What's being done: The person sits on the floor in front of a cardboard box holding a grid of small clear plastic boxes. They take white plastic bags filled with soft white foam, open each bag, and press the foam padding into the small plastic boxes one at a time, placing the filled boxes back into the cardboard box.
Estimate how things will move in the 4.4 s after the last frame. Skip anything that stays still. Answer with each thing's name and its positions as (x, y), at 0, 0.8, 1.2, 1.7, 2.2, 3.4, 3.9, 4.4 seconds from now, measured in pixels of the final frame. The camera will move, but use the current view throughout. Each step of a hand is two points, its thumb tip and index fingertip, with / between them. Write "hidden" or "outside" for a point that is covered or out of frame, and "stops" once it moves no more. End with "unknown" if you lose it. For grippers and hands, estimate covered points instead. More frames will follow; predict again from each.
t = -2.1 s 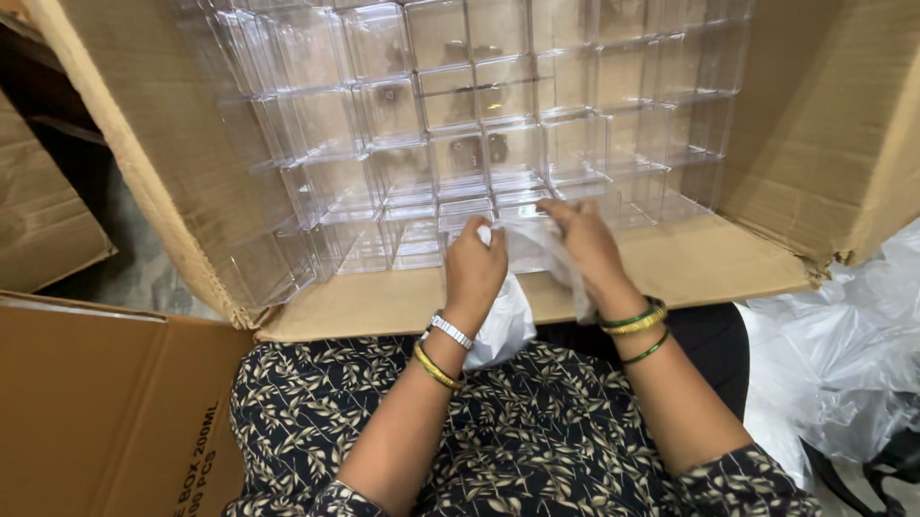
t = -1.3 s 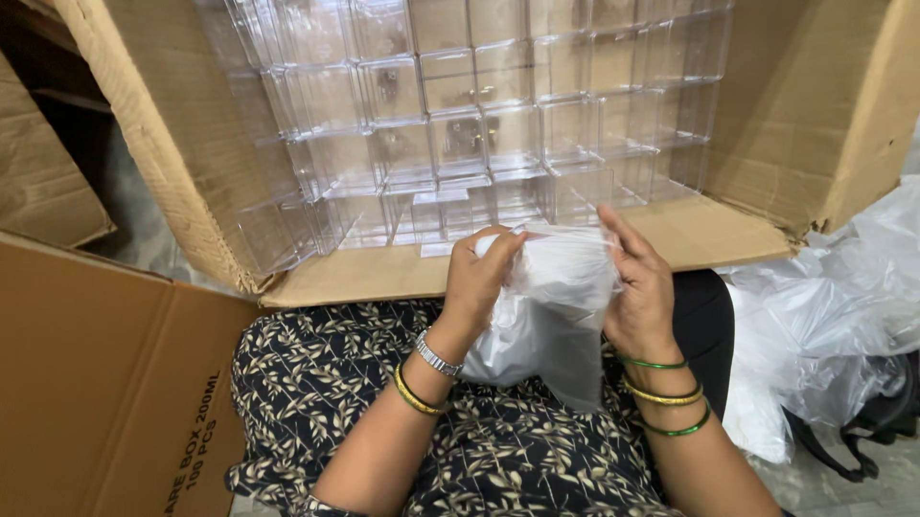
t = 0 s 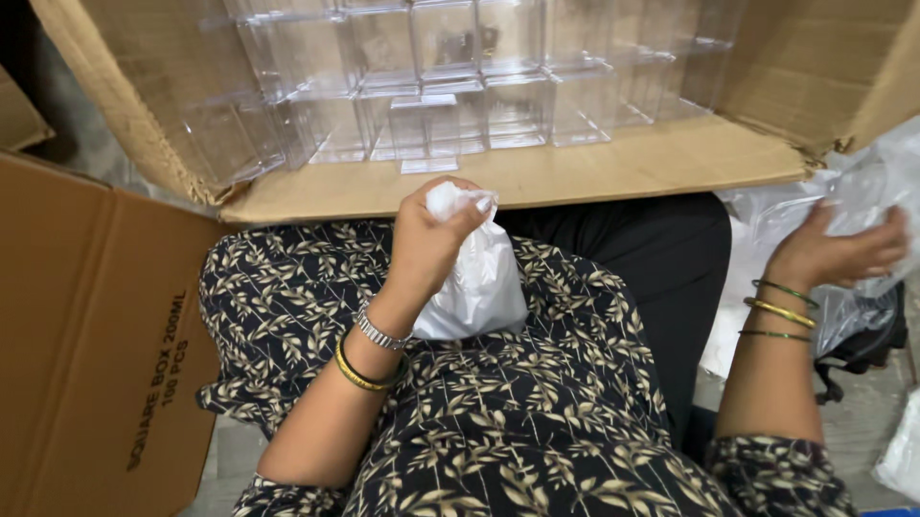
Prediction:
bunch of white plastic bags: (474, 280) (462, 288) (444, 279) (417, 226) (418, 223) (321, 255) (333, 269) (336, 275)
small clear plastic box: (862, 208) (796, 242) (796, 242) (796, 242) (796, 242) hidden hidden hidden
thin clear plastic bag: hidden (496, 263) (479, 254) (484, 194) (473, 156) (856, 208) hidden hidden
small clear plastic box: (425, 134) (425, 134) (425, 134) (425, 134) (460, 119) (860, 206) hidden hidden
left hand: (487, 208)/(481, 197) (478, 219)/(461, 223) (431, 192)/(434, 196) (412, 135)/(403, 139) (414, 121)/(423, 122) (391, 174)/(381, 162) (410, 192)/(400, 185) (416, 194)/(405, 190)
right hand: (824, 208)/(890, 209) (507, 209)/(516, 199) (514, 188)/(510, 194) (492, 120)/(502, 103) (506, 118)/(492, 93) (838, 200)/(859, 184) outside outside

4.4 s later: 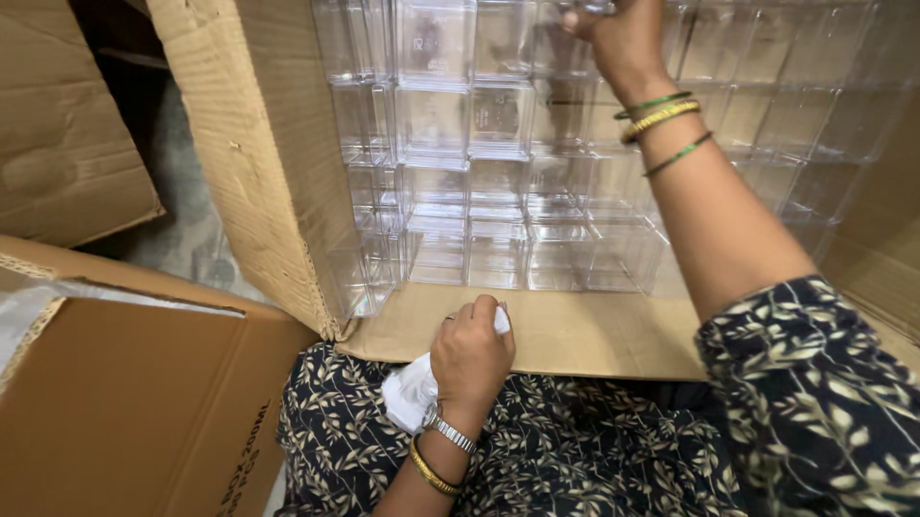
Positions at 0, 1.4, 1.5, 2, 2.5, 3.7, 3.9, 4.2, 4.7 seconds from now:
bunch of white plastic bags: (414, 391) (416, 393) (417, 394) (418, 397) (418, 401) (416, 403) (416, 401) (405, 394) (395, 377)
stack of clear plastic boxes: hidden outside outside outside outside outside (469, 28) (554, 114) (670, 231)
left hand: (501, 316)/(492, 312) (502, 324)/(496, 312) (503, 325)/(496, 314) (506, 332)/(496, 321) (507, 329)/(499, 325) (508, 324)/(498, 328) (508, 338)/(497, 324) (493, 319)/(484, 314) (481, 304)/(469, 294)
right hand: (564, 33)/(580, 14) (423, 86)/outside (423, 88)/outside outside outside outside unknown

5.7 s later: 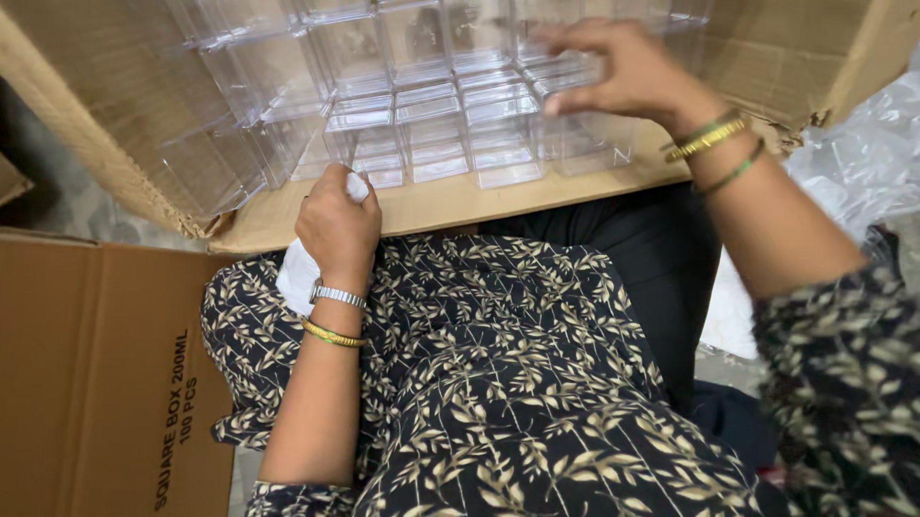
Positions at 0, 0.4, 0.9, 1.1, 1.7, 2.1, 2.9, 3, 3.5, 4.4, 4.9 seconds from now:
bunch of white plastic bags: (300, 270) (304, 259) (308, 249) (371, 251) (503, 323) (521, 322) (538, 290) (537, 303) (547, 233) (547, 304) (379, 268)
thin clear plastic bag: hidden hidden hidden hidden (537, 256) (551, 265) (581, 266) (610, 285) (596, 184) (653, 327) (845, 238)
small clear plastic box: hidden hidden hidden hidden hidden hidden (600, 134) (600, 134) (589, 116) (650, 297) (846, 246)
left hand: (363, 179)/(349, 179) (368, 175)/(354, 162) (364, 174)/(350, 158) (367, 171)/(344, 155) (500, 272)/(484, 214) (522, 277)/(507, 267) (541, 220)/(543, 232) (543, 219)/(547, 228) (546, 124)/(536, 124) (627, 227)/(618, 231) (505, 188)/(481, 177)
right hand: (543, 129)/(539, 58) (604, 154)/(648, 92) (528, 276)/(530, 238) (510, 301)/(510, 261) (542, 265)/(550, 251) (563, 258)/(567, 246) (644, 189)/(626, 205) (710, 163)/(683, 189) (638, 125)/(631, 86) (703, 274)/(673, 250) (847, 256)/(877, 247)

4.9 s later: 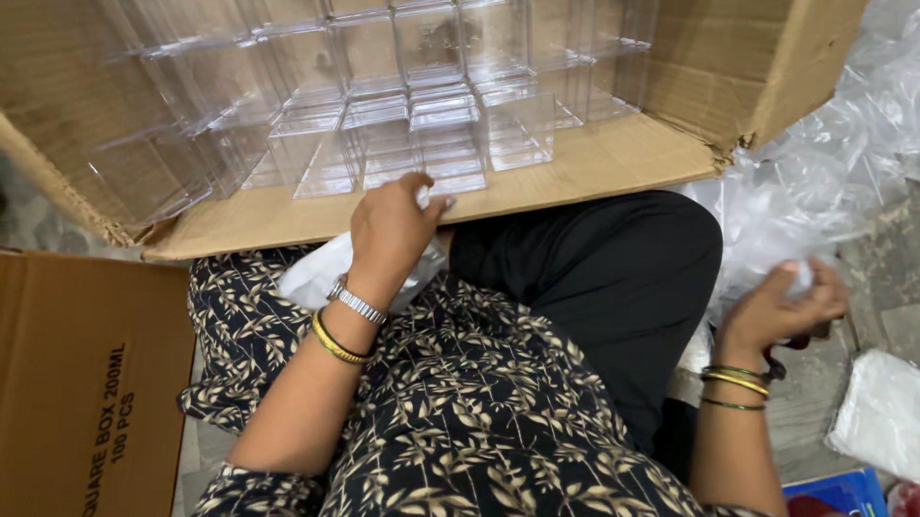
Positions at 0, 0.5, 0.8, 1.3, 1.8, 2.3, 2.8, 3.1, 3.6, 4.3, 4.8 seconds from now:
bunch of white plastic bags: (323, 273) (324, 279) (324, 276) (326, 279) (323, 281) (329, 281) (324, 280) (326, 278) (324, 281) (337, 271) (385, 238)
large open cardboard box: (395, 101) (395, 101) (395, 101) (395, 101) (395, 101) (395, 101) (395, 101) (395, 101) (395, 101) (401, 56) (406, 80)
small clear plastic box: (783, 258) (763, 238) hidden hidden hidden hidden hidden hidden hidden hidden hidden
left hand: (451, 197)/(429, 185) (453, 208)/(426, 216) (452, 208)/(427, 217) (450, 204)/(429, 217) (446, 210)/(425, 224) (452, 207)/(433, 218) (442, 208)/(425, 217) (448, 204)/(431, 215) (445, 208)/(426, 218) (475, 214)/(445, 212) (485, 202)/(484, 199)
right hand: (783, 267)/(809, 260) (661, 229)/(680, 204) (681, 196)/(706, 177) (618, 250)/(635, 229) (612, 255)/(625, 236) (618, 245)/(630, 227) (621, 238)/(631, 221) (630, 225)/(639, 208) (628, 220)/(637, 204) (787, 116)/(786, 127) (740, 110)/(756, 99)

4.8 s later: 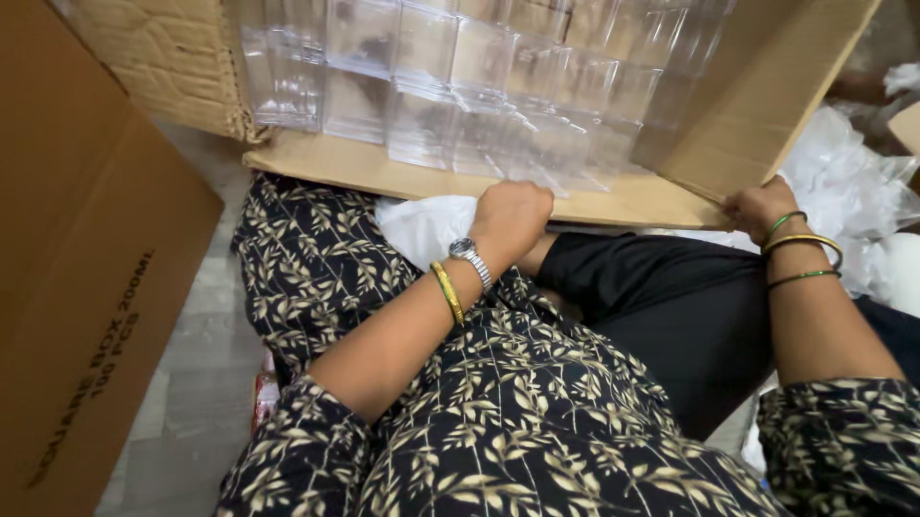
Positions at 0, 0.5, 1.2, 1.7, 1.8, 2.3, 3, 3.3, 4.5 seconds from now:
bunch of white plastic bags: (428, 227) (438, 225) (390, 229) (389, 232) (390, 233) (399, 235) (402, 238) (392, 253) (498, 310)
large open cardboard box: (496, 93) (490, 124) (467, 172) (474, 170) (475, 171) (477, 171) (468, 111) (457, 118) (465, 109)
left hand: (536, 215)/(536, 213) (546, 206)/(546, 207) (507, 226)/(496, 211) (509, 232)/(498, 214) (511, 233)/(500, 214) (519, 234)/(509, 218) (513, 230)/(505, 222) (497, 245)/(487, 240) (505, 266)/(497, 252)
right hand: (716, 198)/(726, 194) (709, 189)/(731, 191) (641, 285)/(618, 257) (583, 255)/(576, 251) (580, 250)/(573, 242) (639, 273)/(634, 261) (639, 232)/(632, 207) (610, 247)/(594, 221) (539, 264)/(541, 243)

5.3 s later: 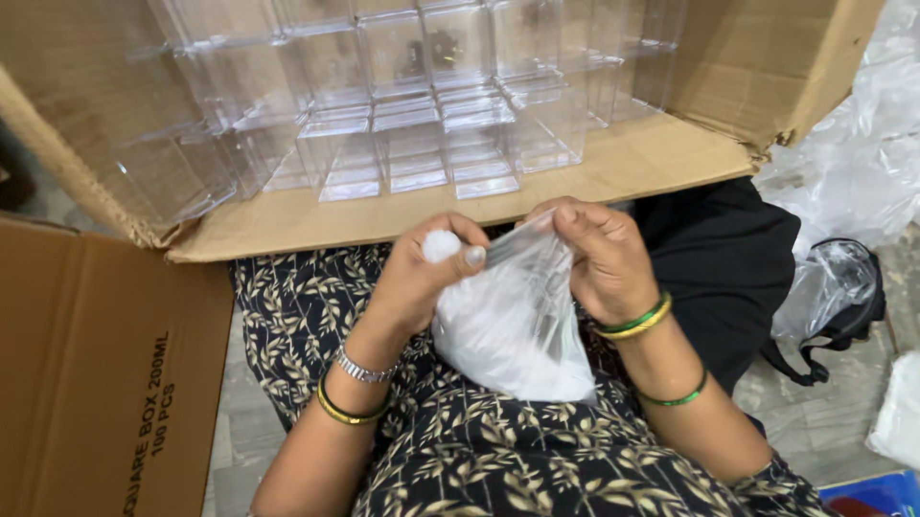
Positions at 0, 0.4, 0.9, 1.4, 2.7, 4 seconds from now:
bunch of white plastic bags: (496, 327) (473, 282) (464, 234) (451, 233) (522, 273) (513, 299)
thin clear plastic bag: (535, 287) (517, 254) (485, 183) (488, 174) (883, 246) hidden
small clear plastic box: (482, 155) (482, 155) (482, 155) (473, 147) (895, 260) hidden
left hand: (478, 255)/(476, 248) (444, 193)/(437, 198) (423, 142)/(418, 145) (423, 124)/(422, 122) (518, 231)/(510, 160) (558, 210)/(549, 208)
right hand: (557, 224)/(540, 233) (554, 176)/(564, 159) (525, 131)/(514, 113) (516, 133)/(504, 128) (892, 227)/(903, 235) (640, 195)/(621, 210)

